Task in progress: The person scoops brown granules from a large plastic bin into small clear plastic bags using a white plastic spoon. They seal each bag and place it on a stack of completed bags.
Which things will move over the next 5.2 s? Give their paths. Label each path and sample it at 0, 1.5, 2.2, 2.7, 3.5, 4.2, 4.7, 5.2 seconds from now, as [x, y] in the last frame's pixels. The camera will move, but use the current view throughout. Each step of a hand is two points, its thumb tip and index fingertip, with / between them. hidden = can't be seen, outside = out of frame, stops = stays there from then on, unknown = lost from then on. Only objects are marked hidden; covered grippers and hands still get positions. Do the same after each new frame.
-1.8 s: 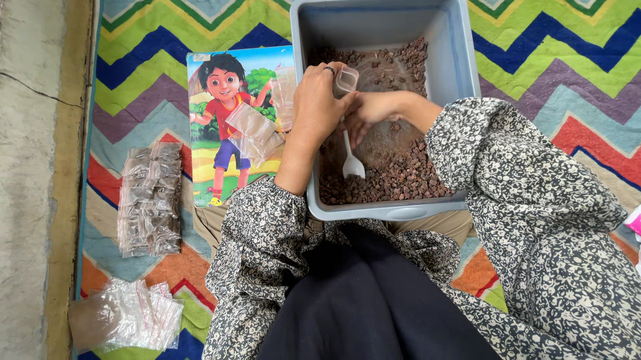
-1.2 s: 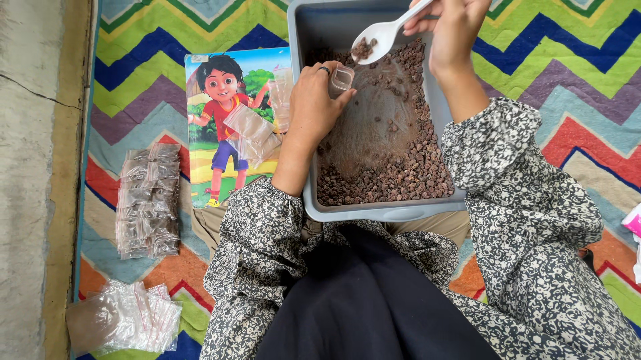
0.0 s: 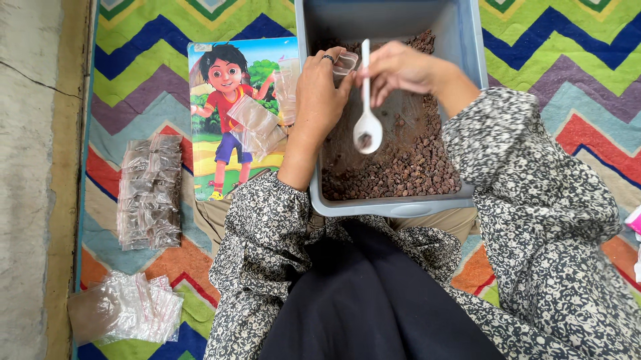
white plastic spoon: [367, 108] [395, 129] [418, 6] [422, 3] [419, 78] stops
small clear zip bag: [345, 66] [348, 75] [350, 76] [350, 78] [355, 77] [367, 26] [352, 46] [359, 53]
left hand: [352, 74]/[344, 51] [359, 85]/[347, 60] [360, 89]/[349, 65] [360, 90]/[350, 66] [352, 92]/[347, 65] [370, 36]/[365, 29] [361, 48]/[353, 30] [364, 52]/[358, 35]
right hand: [363, 75]/[357, 86] [387, 104]/[383, 111] outside outside [349, 87]/[355, 79] [389, 36]/[383, 26] [370, 72]/[368, 15] [361, 69]/[358, 46]

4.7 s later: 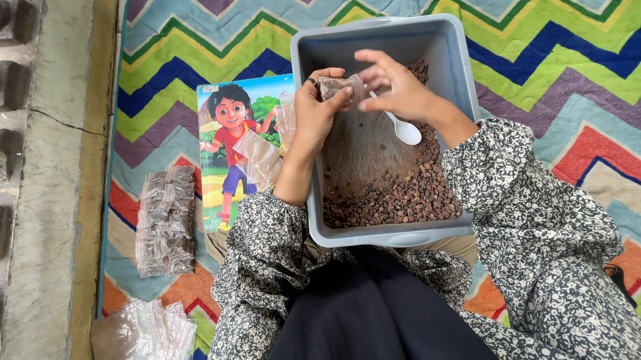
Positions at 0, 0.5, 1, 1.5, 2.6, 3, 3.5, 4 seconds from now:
small clear zip bag: [342, 88] [349, 94] [358, 89] [357, 88] [360, 105] [359, 101] [358, 97] [349, 78]
left hand: [350, 89]/[342, 74] [353, 94]/[346, 78] [358, 101]/[356, 87] [345, 81]/[359, 79] [357, 94]/[358, 91] [361, 93]/[357, 89] [355, 86]/[355, 85] [352, 88]/[344, 73]
right hand: [360, 111]/[354, 60] [353, 108]/[348, 87] [363, 101]/[357, 73] [368, 77]/[368, 67] [362, 96]/[363, 95] [363, 96]/[363, 94] [370, 89]/[370, 86] [367, 87]/[366, 88]

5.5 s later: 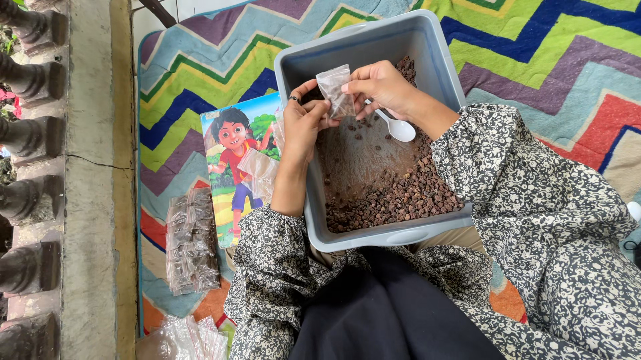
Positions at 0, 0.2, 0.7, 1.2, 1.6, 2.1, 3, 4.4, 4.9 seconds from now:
small clear zip bag: [335, 92] [333, 89] [335, 91] [337, 86] [266, 65] [110, 183] [192, 199] [196, 197] [196, 197]
left hand: [328, 101]/[317, 84] [323, 97]/[315, 82] [328, 98]/[321, 85] [324, 94]/[322, 86] [237, 89]/[237, 76] [82, 221]/[68, 217] [166, 212]/[162, 210] [225, 180]/[225, 180] [240, 177]/[242, 177]
right hand: [342, 90]/[343, 94] [338, 94]/[344, 102] [343, 92]/[347, 103] [348, 92]/[345, 97] [260, 84]/[268, 84] [99, 191]/[104, 187] [185, 189]/[188, 191] [234, 143]/[239, 149] [251, 151]/[259, 152]

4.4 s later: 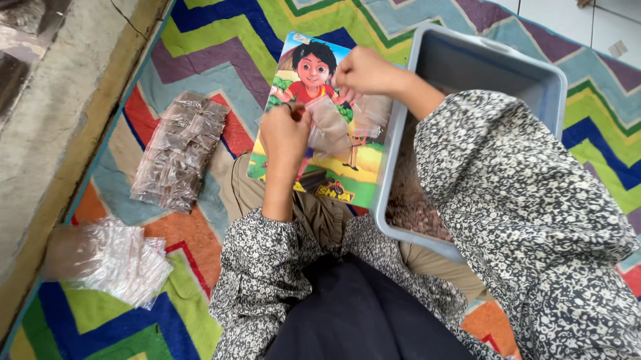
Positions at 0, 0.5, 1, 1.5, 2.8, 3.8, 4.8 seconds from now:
white plastic spoon: [461, 146] [461, 146] [461, 146] [461, 146] [461, 146] [461, 144] [494, 96]
small clear zip bag: [327, 119] [325, 120] [368, 95] [493, 129] [469, 122] [450, 131] [447, 126]
left hand: [308, 113]/[303, 112] [309, 117]/[305, 119] [382, 101]/[359, 70] [493, 133]/[497, 118] [468, 143]/[484, 99] [445, 144]/[454, 122] [446, 141]/[453, 117]
right hand: [336, 82]/[335, 91] [328, 100]/[333, 105] [378, 81]/[380, 81] [502, 122]/[507, 116] [474, 122]/[474, 121] [450, 125]/[453, 118] [506, 81]/[511, 73]

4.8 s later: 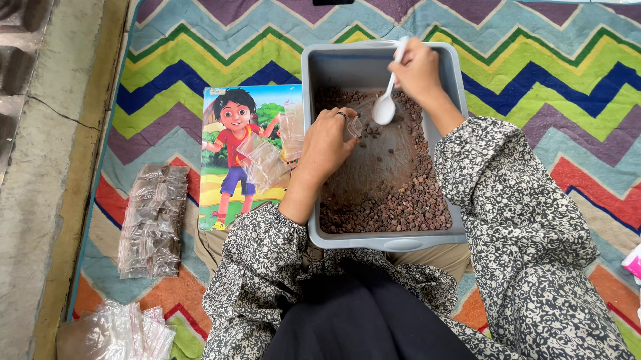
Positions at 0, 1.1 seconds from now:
right hand: [393, 70]/[394, 61] [405, 55]/[411, 42]

